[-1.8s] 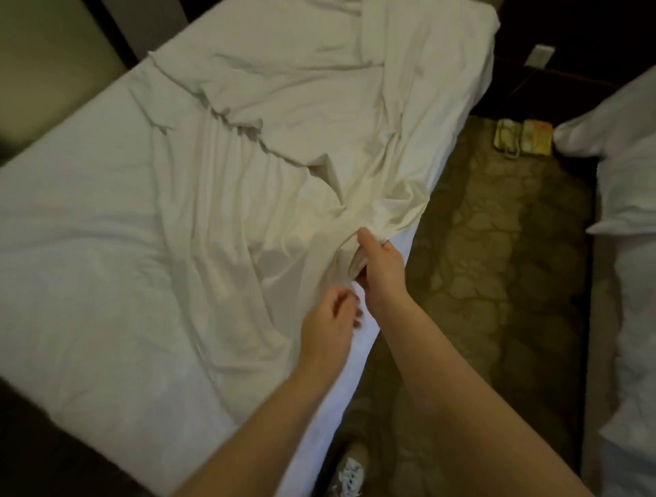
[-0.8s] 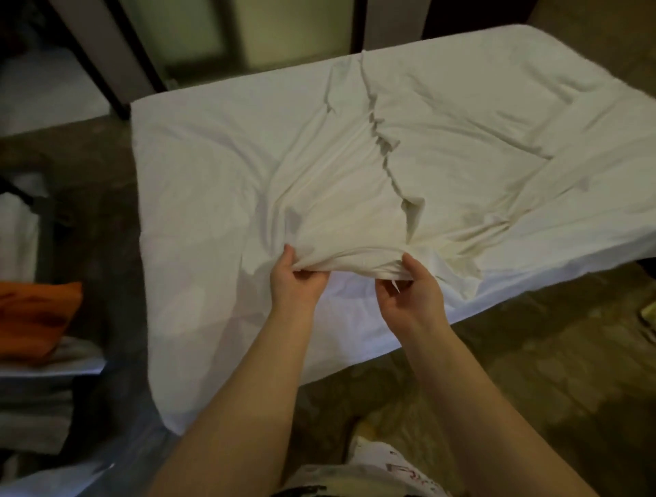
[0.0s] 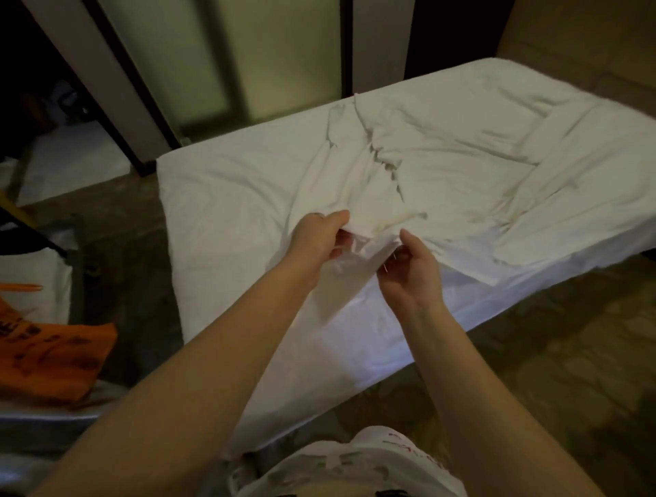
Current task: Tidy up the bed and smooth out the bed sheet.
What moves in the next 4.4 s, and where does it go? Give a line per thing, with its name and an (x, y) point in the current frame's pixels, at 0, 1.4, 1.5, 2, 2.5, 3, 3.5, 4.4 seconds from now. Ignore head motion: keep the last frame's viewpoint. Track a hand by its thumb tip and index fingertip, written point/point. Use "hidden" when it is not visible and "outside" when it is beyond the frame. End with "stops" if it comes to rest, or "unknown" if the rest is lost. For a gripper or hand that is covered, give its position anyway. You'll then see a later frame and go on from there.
white bed sheet: (441, 174) (355, 185) (343, 179) (309, 158) (312, 169) (286, 166) (286, 171) (289, 172)
left hand: (344, 212)/(349, 222) (351, 252)/(353, 266) (343, 255)/(344, 271) (307, 265)/(313, 280) (281, 297)/(293, 300) (278, 302)/(253, 310) (274, 315)/(260, 322) (295, 317)/(283, 320)
right hand: (393, 233)/(397, 237) (343, 276)/(360, 274) (331, 274)/(345, 271) (312, 290)/(323, 286) (299, 336)/(312, 327) (272, 318)/(267, 312) (251, 329)/(243, 324) (267, 326)/(243, 329)

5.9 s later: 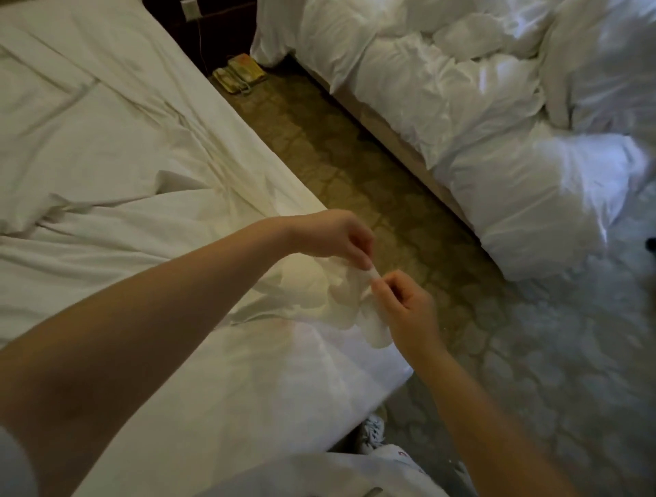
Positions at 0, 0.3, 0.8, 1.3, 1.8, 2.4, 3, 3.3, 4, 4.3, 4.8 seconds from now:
white bed sheet: (144, 179) (150, 172) (156, 169) (159, 181) (162, 184) (177, 240) (174, 250) (167, 260) (224, 278) (236, 286) (226, 301)
left hand: (371, 265)/(369, 265) (375, 258)/(378, 254) (376, 258)/(382, 256) (385, 253)/(390, 252) (376, 249)/(380, 250) (356, 381)/(374, 396) (311, 322)/(327, 311) (276, 333)/(281, 327) (291, 458)/(290, 470) (313, 444)/(313, 444) (305, 435)/(310, 438)
right hand: (373, 279)/(374, 301) (365, 302)/(367, 296) (375, 272)/(366, 265) (375, 297)/(387, 318) (413, 330)/(416, 363) (409, 367)/(411, 376) (432, 376)/(433, 380) (437, 377)/(438, 380) (417, 383)/(412, 393) (424, 387)/(422, 389) (379, 397)/(383, 394)

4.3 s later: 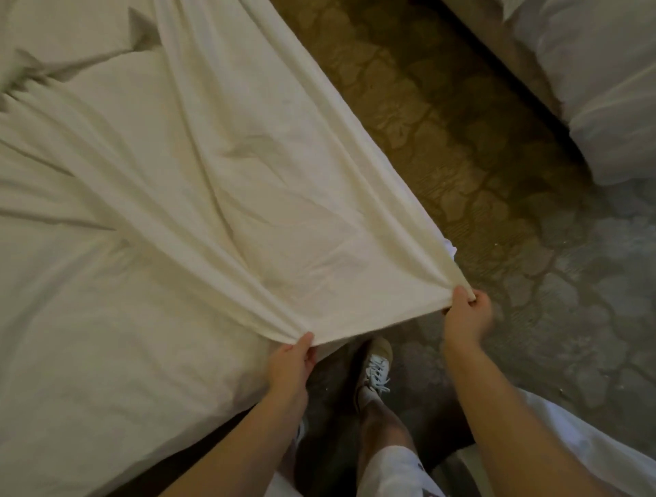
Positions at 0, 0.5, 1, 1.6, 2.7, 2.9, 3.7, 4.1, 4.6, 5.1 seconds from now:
white bed sheet: (210, 138) (206, 165) (133, 148) (97, 154) outside outside outside outside outside outside
left hand: (311, 336)/(311, 336) (303, 326)/(308, 329) (117, 315)/(128, 306) (83, 203)/(97, 204) outside outside outside outside outside outside
right hand: (460, 287)/(457, 289) (399, 296)/(405, 295) (203, 320)/(203, 316) (150, 234)/(165, 233) (39, 319)/(48, 310) (30, 331)/(41, 328) outside outside outside outside

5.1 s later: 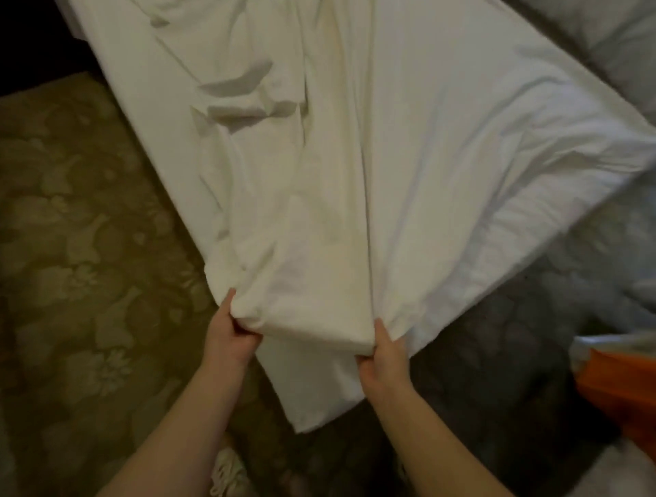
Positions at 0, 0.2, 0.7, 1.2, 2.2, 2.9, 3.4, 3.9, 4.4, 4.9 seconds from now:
white bed sheet: (369, 138) (336, 160) (334, 232) (325, 240) (428, 139) (428, 139) (428, 139) outside outside outside
left hand: (245, 280)/(255, 276) (245, 364)/(256, 355) (217, 471)/(231, 462) outside outside outside outside outside outside outside
right hand: (370, 312)/(373, 308) (326, 331)/(330, 330) (353, 442)/(338, 448) (263, 477)/(291, 467) (6, 26)/(28, 19) outside outside outside outside outside

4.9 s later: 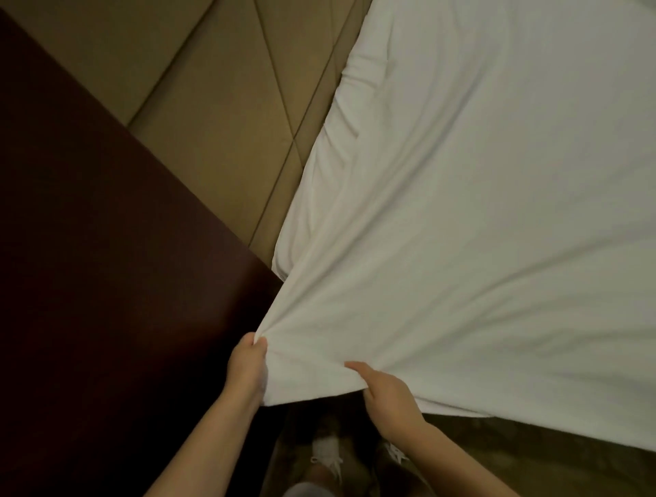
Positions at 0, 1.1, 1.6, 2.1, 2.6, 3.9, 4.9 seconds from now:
white bed sheet: (482, 210) (571, 185) (571, 185) (571, 185) (571, 185) outside outside
left hand: (262, 339)/(274, 339) (361, 395)/(353, 347) outside outside outside outside outside
right hand: (366, 376)/(344, 352) (493, 486)/(500, 429) outside outside outside outside unknown

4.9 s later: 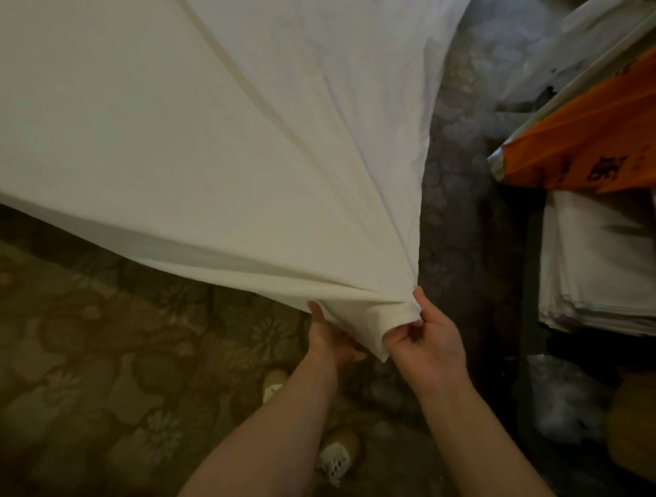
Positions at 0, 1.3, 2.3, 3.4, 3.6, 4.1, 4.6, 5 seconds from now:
white bed sheet: (251, 143) outside outside outside outside outside outside outside
left hand: (320, 292)/(358, 311) (47, 299)/(68, 294) outside outside outside outside outside outside
right hand: (425, 297)/(392, 270) (318, 364)/(318, 358) (157, 156)/(166, 122) outside outside outside outside outside

